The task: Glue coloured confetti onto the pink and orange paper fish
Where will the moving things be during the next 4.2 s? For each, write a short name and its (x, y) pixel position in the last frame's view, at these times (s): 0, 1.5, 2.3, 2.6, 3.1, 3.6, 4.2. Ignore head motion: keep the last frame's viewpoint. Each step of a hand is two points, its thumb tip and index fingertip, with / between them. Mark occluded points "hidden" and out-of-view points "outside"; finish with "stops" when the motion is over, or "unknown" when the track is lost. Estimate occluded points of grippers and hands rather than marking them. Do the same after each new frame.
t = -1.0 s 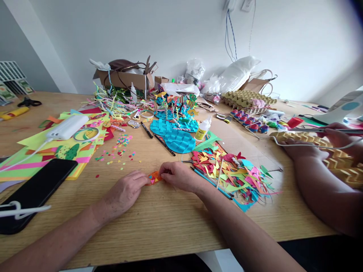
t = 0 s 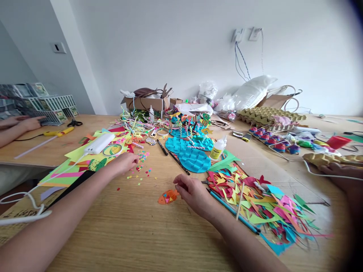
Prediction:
left hand: (135, 163)/(136, 167) (140, 165)/(139, 164) (139, 165)/(136, 166) (141, 164)/(137, 163) (172, 177)/(168, 172) (179, 178)/(175, 176) (179, 179)/(173, 177)

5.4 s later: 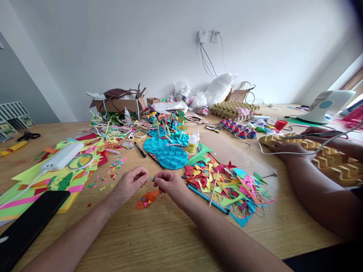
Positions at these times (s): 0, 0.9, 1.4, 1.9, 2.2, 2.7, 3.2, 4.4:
green confetti piece: (153, 180) (152, 181) (152, 183) (152, 184) (153, 186) (150, 193) (147, 197) (146, 198)
left hand: (150, 177)/(148, 182) (150, 183)/(149, 186) (150, 184)/(149, 188) (150, 187)/(149, 190) (150, 186)/(150, 189) (133, 206)/(140, 211) (129, 208)/(140, 212) (129, 208)/(141, 211)
right hand: (154, 180)/(154, 185) (156, 183)/(154, 185) (156, 185)/(154, 186) (156, 186)/(153, 188) (156, 187)/(154, 189) (154, 192)/(152, 195) (150, 194)/(148, 197) (151, 196)/(149, 197)

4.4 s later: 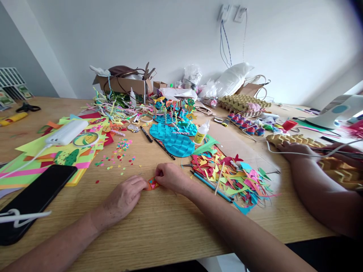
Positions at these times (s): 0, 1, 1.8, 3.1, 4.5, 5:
left hand: (138, 188)/(149, 192) (137, 188)/(148, 192) (138, 188)/(149, 191) (137, 189)/(150, 191) (137, 189)/(150, 192) (128, 167)/(135, 169)
right hand: (158, 179)/(156, 180) (161, 177)/(154, 180) (164, 175)/(157, 176) (162, 178)/(153, 181) (167, 172)/(160, 169) (169, 173)/(163, 170)

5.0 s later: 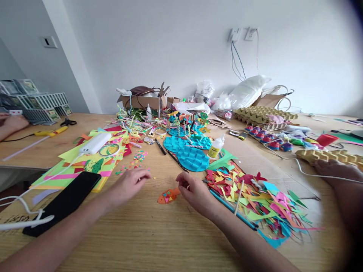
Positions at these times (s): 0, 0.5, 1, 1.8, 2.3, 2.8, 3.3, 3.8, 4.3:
left hand: (144, 178)/(150, 180) (119, 168)/(121, 169) (120, 170)/(122, 173) (139, 159)/(138, 155) (136, 157)/(136, 154) (136, 156)/(136, 153) (136, 158)/(135, 155) stops

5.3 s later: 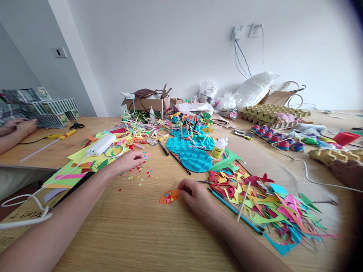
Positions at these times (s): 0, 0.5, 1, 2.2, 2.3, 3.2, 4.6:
red confetti piece: hidden hidden (169, 184) (176, 188) (176, 188) (177, 190) hidden
left hand: (146, 161)/(142, 164) (144, 166)/(141, 168) (169, 182)/(166, 187) (174, 188)/(173, 193) (174, 188)/(173, 193) (170, 192)/(169, 194) (160, 197)/(166, 203)
right hand: (185, 193)/(178, 192) (185, 193)/(179, 193) (177, 189)/(176, 190) (179, 190)/(178, 193) (179, 191)/(178, 193) (180, 191)/(177, 193) (179, 198)/(176, 201)

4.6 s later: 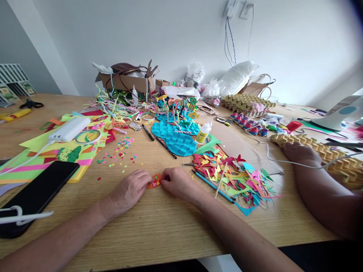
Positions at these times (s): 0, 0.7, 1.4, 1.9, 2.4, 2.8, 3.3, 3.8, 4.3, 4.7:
right hand: (165, 181)/(162, 184) (167, 179)/(164, 180) (168, 180)/(161, 183) (168, 181)/(161, 183) (168, 181)/(161, 182) (167, 180)/(161, 179) (167, 180)/(159, 180) (166, 180)/(159, 179) (168, 179)/(161, 179) (168, 176)/(163, 173)

